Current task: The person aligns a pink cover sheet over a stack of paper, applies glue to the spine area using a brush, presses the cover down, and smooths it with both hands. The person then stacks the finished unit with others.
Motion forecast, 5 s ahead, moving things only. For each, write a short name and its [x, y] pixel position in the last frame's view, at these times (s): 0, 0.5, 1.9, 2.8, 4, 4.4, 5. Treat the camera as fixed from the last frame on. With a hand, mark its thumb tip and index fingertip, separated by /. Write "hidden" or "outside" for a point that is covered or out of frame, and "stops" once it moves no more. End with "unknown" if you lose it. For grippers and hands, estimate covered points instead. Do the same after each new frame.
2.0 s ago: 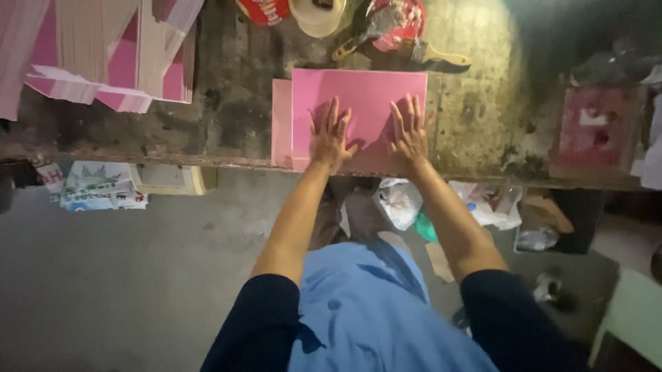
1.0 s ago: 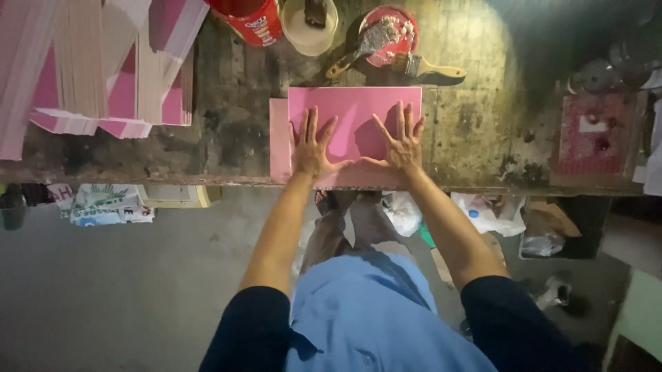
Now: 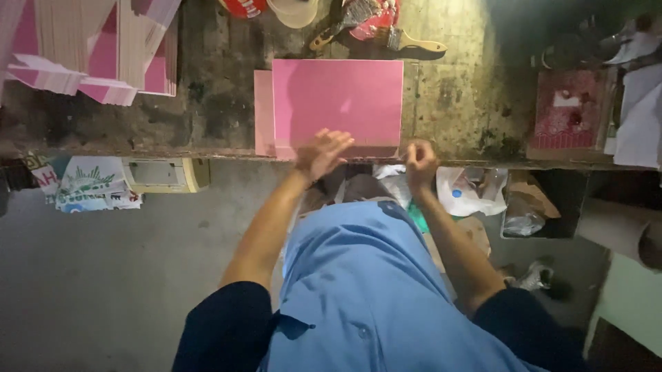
pink paper stack with tan spine strip: [337, 107] [339, 109] [334, 96] [331, 93] [333, 89] [339, 99] [337, 95]
left hand: [345, 157]/[348, 139] [349, 152]/[357, 144] [344, 142]/[352, 130] [303, 132]/[319, 123] [267, 115]/[276, 123] [290, 127]/[273, 120] [292, 127]/[269, 105]
right hand: [409, 145]/[409, 148] [383, 143]/[380, 149] [379, 132]/[400, 104] [376, 117]/[379, 113] [382, 118]/[386, 114] [406, 114]/[424, 116] [395, 100]/[399, 97]

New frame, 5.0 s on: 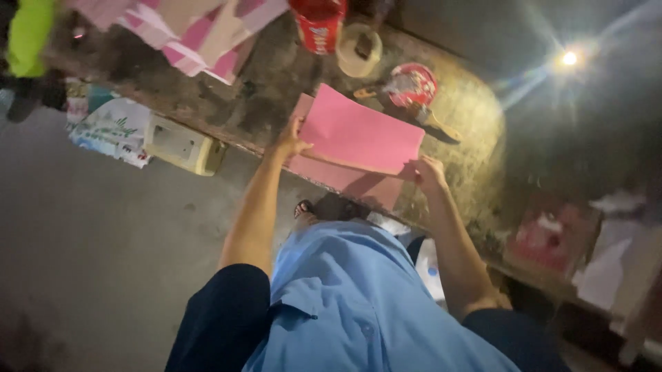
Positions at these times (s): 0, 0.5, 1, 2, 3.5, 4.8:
pink paper stack with tan spine strip: [362, 134] [353, 126] [162, 57] outside outside outside
left hand: [314, 145]/[303, 119] [286, 149]/[278, 115] [68, 152]/[44, 139] outside outside outside
right hand: [408, 157]/[412, 156] [405, 143]/[404, 130] [198, 50]/outside unknown

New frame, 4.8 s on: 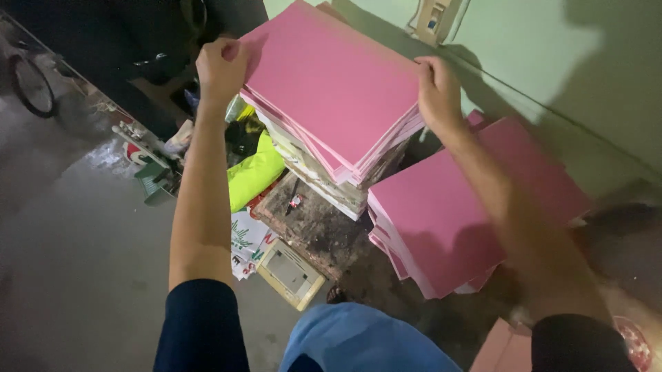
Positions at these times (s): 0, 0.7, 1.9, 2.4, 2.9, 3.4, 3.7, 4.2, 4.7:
pink paper stack with tan spine strip: [327, 85] [322, 79] [320, 97] [320, 97] [320, 97] [320, 97] [320, 97] hidden hidden
plain pink paper stack: [476, 203] [476, 203] [476, 203] [476, 203] [476, 203] [484, 201] [496, 201] [507, 309] outside
left hand: [247, 41]/[245, 53] [388, 149]/[393, 124] [354, 42]/[347, 15] [357, 51]/[359, 35] [487, 256]/[496, 219] [470, 277]/[481, 251] [471, 259]/[480, 259] outside outside
right hand: [423, 65]/[417, 59] [422, 64]/[411, 63] [363, 80]/[371, 37] [391, 103]/[403, 63] [562, 203]/[567, 180] [539, 263]/[544, 228] [655, 228]/[626, 224] [574, 311]/[570, 291] outside

